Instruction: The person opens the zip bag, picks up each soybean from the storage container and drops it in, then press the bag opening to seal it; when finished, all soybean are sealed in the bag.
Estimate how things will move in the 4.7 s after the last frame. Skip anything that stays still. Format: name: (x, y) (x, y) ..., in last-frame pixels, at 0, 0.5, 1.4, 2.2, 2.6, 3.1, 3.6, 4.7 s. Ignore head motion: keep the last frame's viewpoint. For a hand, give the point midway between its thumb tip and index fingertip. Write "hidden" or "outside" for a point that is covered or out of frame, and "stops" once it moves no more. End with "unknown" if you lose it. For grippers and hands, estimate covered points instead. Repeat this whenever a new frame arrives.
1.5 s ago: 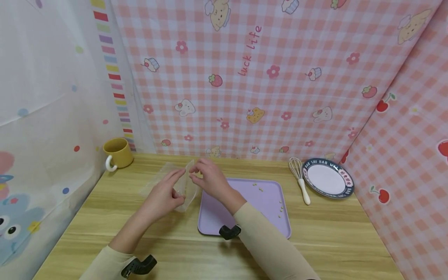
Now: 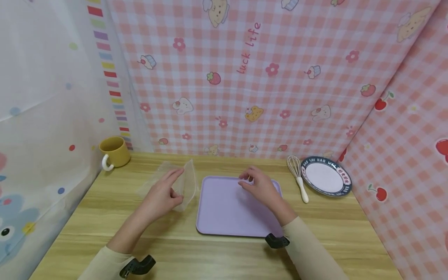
small yellow soybean: hidden hidden (260, 190) (260, 190) (260, 189) (248, 187) (228, 186) (190, 173)
right hand: (237, 179) (257, 185) (258, 188) (258, 189) (257, 188) (246, 185) (228, 185) (192, 173)

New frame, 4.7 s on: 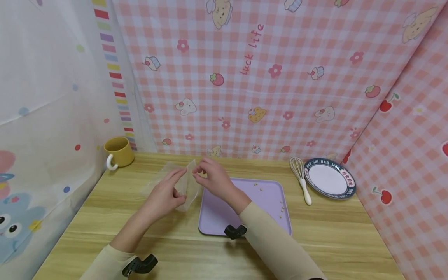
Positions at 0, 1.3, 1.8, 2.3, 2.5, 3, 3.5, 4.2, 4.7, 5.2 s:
small yellow soybean: (260, 189) (260, 189) (260, 189) (260, 189) (260, 189) (260, 189) (261, 189) (260, 190) (251, 191) (227, 187)
right hand: (195, 173) (198, 172) (220, 178) (245, 185) (253, 187) (259, 189) (259, 189) (258, 189) (250, 189) (227, 185)

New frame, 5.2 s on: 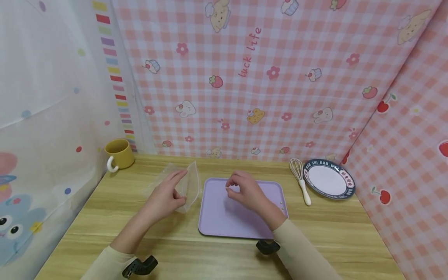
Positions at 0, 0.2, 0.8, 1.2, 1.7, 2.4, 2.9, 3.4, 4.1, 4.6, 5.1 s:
small yellow soybean: (227, 187) (212, 185) (191, 176) (191, 173) hidden hidden hidden hidden hidden hidden hidden
right hand: (226, 186) (213, 183) (194, 175) (193, 172) (194, 170) (203, 173) (230, 181) (249, 185) (254, 184) stops

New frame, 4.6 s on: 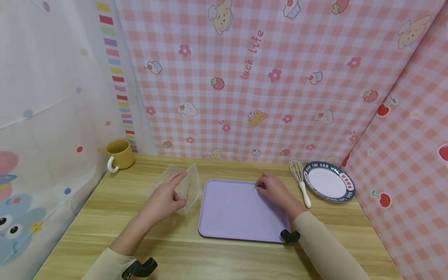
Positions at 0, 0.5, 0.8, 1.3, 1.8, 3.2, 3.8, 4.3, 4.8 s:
small yellow soybean: (256, 187) (257, 187) (256, 188) (244, 184) (224, 181) (196, 178) hidden hidden hidden
right hand: (254, 185) (255, 187) (254, 187) (243, 184) (224, 181) (197, 177) (202, 177) (225, 181) (249, 186)

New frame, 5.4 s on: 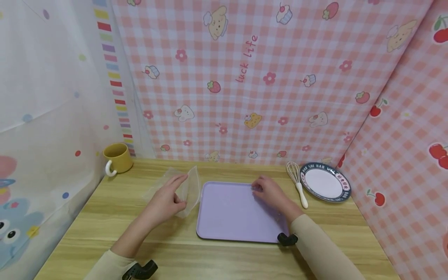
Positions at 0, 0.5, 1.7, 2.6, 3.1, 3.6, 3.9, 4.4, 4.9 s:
small yellow soybean: (252, 187) (251, 187) (252, 186) (216, 186) (193, 188) (191, 183) (191, 183) hidden hidden
right hand: (250, 188) (249, 188) (249, 186) (215, 184) (195, 185) (193, 182) (192, 182) (197, 185) (216, 195)

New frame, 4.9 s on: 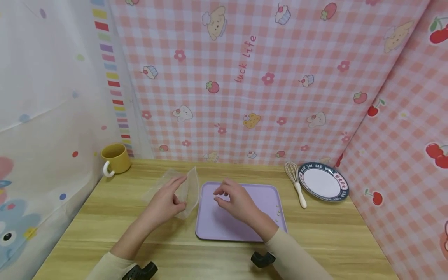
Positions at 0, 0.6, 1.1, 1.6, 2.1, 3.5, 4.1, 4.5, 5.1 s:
small yellow soybean: (276, 221) hidden hidden hidden (275, 219) (232, 197) (203, 186) (195, 181) (192, 175)
right hand: (215, 195) (249, 204) (268, 212) (272, 215) (272, 217) (231, 195) (203, 184) (196, 180) (193, 174)

